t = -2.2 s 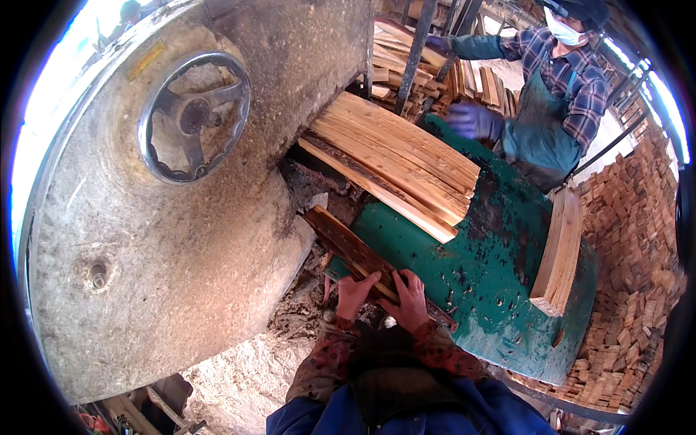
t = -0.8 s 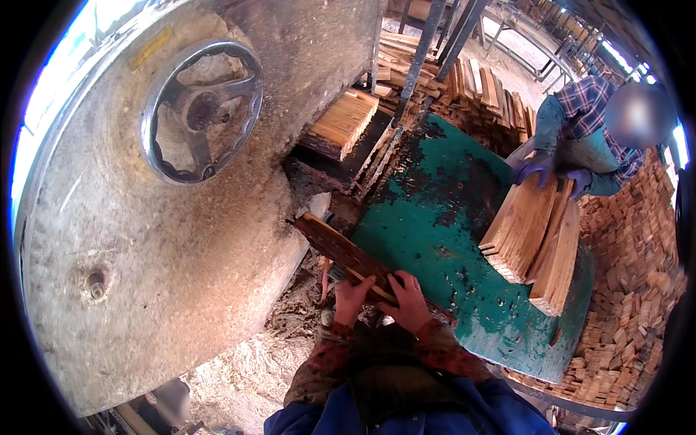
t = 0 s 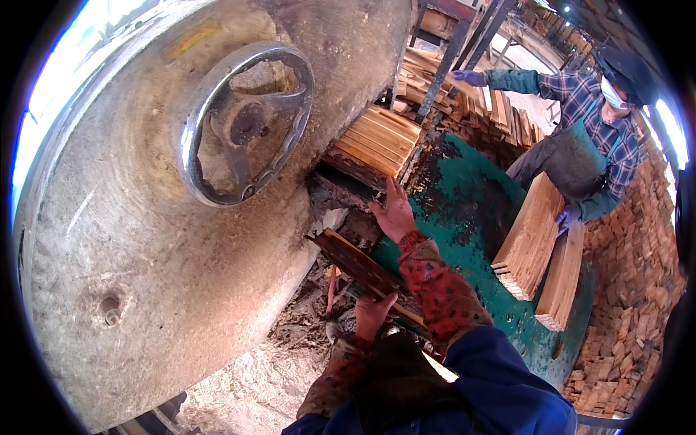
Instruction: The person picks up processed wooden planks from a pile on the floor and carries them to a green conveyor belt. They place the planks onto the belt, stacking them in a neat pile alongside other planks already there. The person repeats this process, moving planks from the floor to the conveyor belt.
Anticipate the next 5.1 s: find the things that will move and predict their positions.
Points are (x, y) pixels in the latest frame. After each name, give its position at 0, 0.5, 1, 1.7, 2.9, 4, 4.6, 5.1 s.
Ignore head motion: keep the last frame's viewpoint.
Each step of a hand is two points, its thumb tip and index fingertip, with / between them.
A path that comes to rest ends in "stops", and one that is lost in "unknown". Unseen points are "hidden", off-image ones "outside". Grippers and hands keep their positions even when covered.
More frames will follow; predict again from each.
bundle of bark-edged wood slabs: (372, 274) (370, 273) (371, 276) (379, 282) (371, 290) (371, 293) (370, 291) (375, 294)
slab with pale sawn face: (355, 169) (355, 169) (355, 169) (383, 223) (425, 285) (430, 295) (432, 292) (426, 290)
left hand: (395, 294)/(390, 293) (396, 294)/(392, 295) (394, 294)/(391, 296) (393, 293)/(391, 294) (388, 299)/(383, 296) (389, 305)/(382, 296) (385, 304)/(378, 293) (391, 305)/(387, 297)
right hand: (373, 204)/(392, 175) (385, 217)/(404, 189) (396, 223)/(405, 199) (426, 261)/(430, 251) (402, 298)/(409, 276) (402, 305)/(409, 283) (402, 312)/(407, 292) (403, 312)/(409, 291)

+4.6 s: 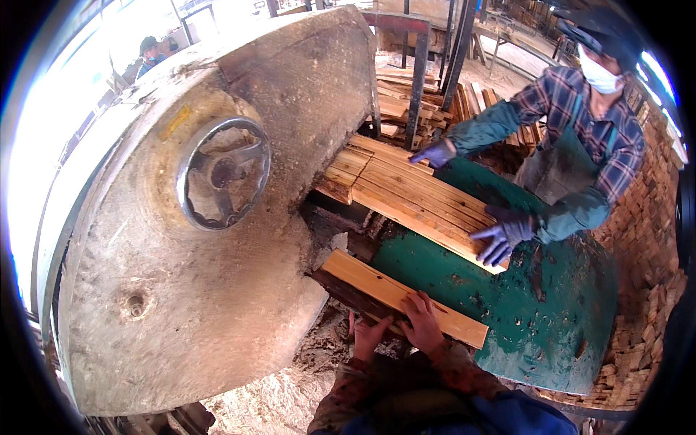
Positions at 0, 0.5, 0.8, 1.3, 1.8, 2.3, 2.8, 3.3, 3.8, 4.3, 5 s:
bundle of bark-edged wood slabs: (372, 307) (375, 308) (375, 304) (374, 305) (373, 306) (373, 304) (380, 313) (390, 308) (389, 309) (396, 313) (394, 312)
slab with pale sawn face: (400, 296) (398, 295) (397, 294) (385, 287) (384, 287) (389, 291) (388, 301) (399, 289) (398, 290) (405, 296) (404, 295)
reddish-brown bark slab: (332, 191) (332, 191) (332, 191) (332, 191) (332, 191) (346, 209) (386, 277) (392, 290) (397, 292) (412, 300) (410, 306)
narrow rough bark slab: hidden hidden hidden (432, 213) (432, 213) (432, 213) (432, 213) (432, 213) (474, 219) (521, 254) (542, 314)
right hand: (402, 324)/(405, 304) (403, 324)/(406, 303) (402, 320)/(405, 299) (378, 240)/(390, 214) (386, 239)/(396, 215) (380, 232)/(387, 221) (460, 315)/(463, 309) (449, 282)/(466, 256) (475, 269)/(495, 249) (520, 322)/(535, 305) (515, 369)/(526, 365)

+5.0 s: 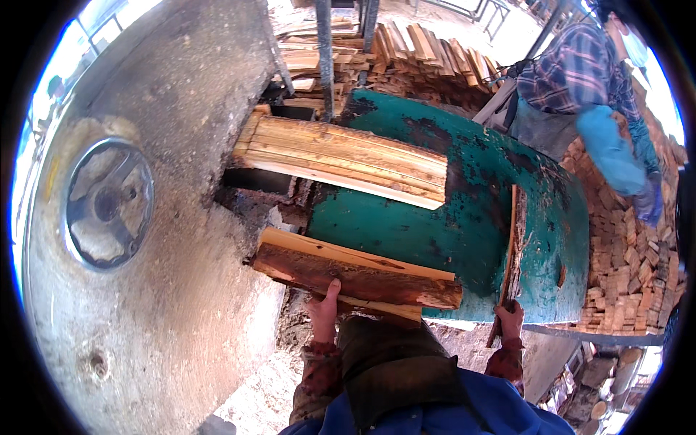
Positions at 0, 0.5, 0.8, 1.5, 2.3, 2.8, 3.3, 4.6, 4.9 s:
bundle of bark-edged wood slabs: (350, 278) (352, 277) (345, 273) (343, 270) (339, 265) (333, 265) (329, 266) (346, 268) (347, 267)
reddish-brown bark slab: (355, 279) (357, 281) (348, 277) (339, 284) (323, 279) (312, 278) (305, 279) hidden hidden
narrow rough bark slab: (513, 256) (481, 273) (405, 289) (322, 273) (293, 259) (282, 248) (270, 249) (307, 260) (305, 260)
pale slab with red-brown edges: hidden hidden hidden (245, 185) (245, 185) (245, 185) (251, 195) (304, 276) (302, 276)
right hand: (497, 309)/(508, 302) (477, 341)/(494, 314) (453, 346)/(461, 310) (412, 270)/(405, 252) (379, 266)/(367, 249) (348, 213)/(359, 185) (350, 209)/(358, 191) (426, 282)/(431, 273) (424, 287)/(428, 268)

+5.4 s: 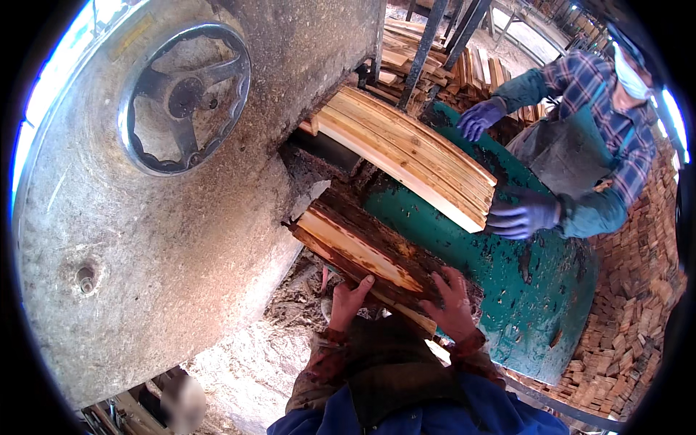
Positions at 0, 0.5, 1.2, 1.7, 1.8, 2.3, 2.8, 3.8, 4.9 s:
pale slab with red-brown edges: (364, 252) (372, 256) (376, 260) (381, 259) (383, 256) (382, 249) (366, 245) (356, 252) (356, 249)
dark purplish bark slab: hidden (331, 136) (331, 136) (331, 136) (331, 136) (331, 136) (331, 136) (331, 136) (367, 158)
left hand: (369, 276)/(367, 272) (369, 277)/(363, 271) (370, 276)/(366, 274) (366, 279)/(359, 271) (366, 280)/(353, 267) (365, 282)/(353, 269) (369, 279)/(366, 278) stops
right hand: (424, 305)/(435, 277) (404, 298)/(411, 269) (403, 297)/(411, 269) (405, 292)/(414, 266) (411, 280)/(419, 256) (398, 277)/(406, 253) (396, 277)/(405, 255) (402, 256)/(409, 229) (422, 208)/(425, 178)

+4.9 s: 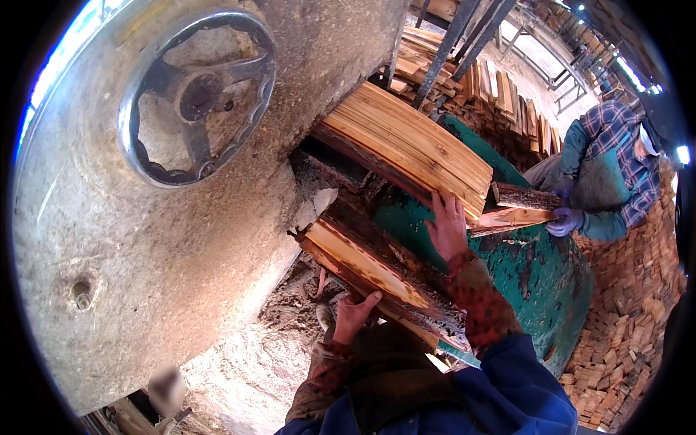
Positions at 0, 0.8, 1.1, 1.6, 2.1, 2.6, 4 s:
dark purplish bark slab: (386, 174) (420, 230) (423, 264) (421, 274) (407, 272) (368, 254) (422, 273)
dark rough bark slab: hidden (347, 157) (347, 157) (347, 157) (347, 157) (332, 166) (380, 284)
left hand: (378, 293)/(373, 287) (376, 290)/(371, 284) (374, 291)/(364, 280) (374, 289)/(366, 280) (376, 288)/(370, 281) (379, 290)/(375, 284) (356, 289)/(362, 289)
right hand: (430, 223)/(435, 193) (449, 251)/(450, 240) (462, 286)/(459, 276) (437, 298)/(443, 267) (415, 281)/(419, 251) (371, 184)/(374, 157) (459, 333)/(462, 319)

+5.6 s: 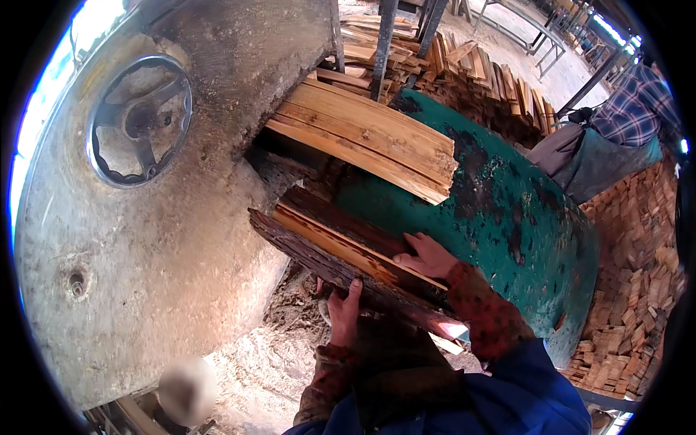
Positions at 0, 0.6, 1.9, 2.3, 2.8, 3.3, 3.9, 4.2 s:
bundle of bark-edged wood slabs: (357, 259) (357, 274) (433, 393) (475, 434) (507, 434) outside (546, 432) (552, 428)
dark purplish bark slab: (364, 233) (372, 252) (448, 388) (484, 434) outside outside outside (550, 433)
dark rough bark slab: (346, 274) (339, 289) (423, 406) outside outside outside (556, 432) (561, 426)
left hand: (358, 281)/(348, 275) (344, 295)/(346, 289) (408, 390)/(410, 383) (473, 429)/(463, 426) (511, 430)/(496, 431) (534, 434)/outside (552, 428)/(541, 429) (557, 425)/(547, 426)
right hand: (397, 264)/(410, 235) (388, 294)/(408, 276) (420, 422)/(434, 407) outside outside outside outside outside

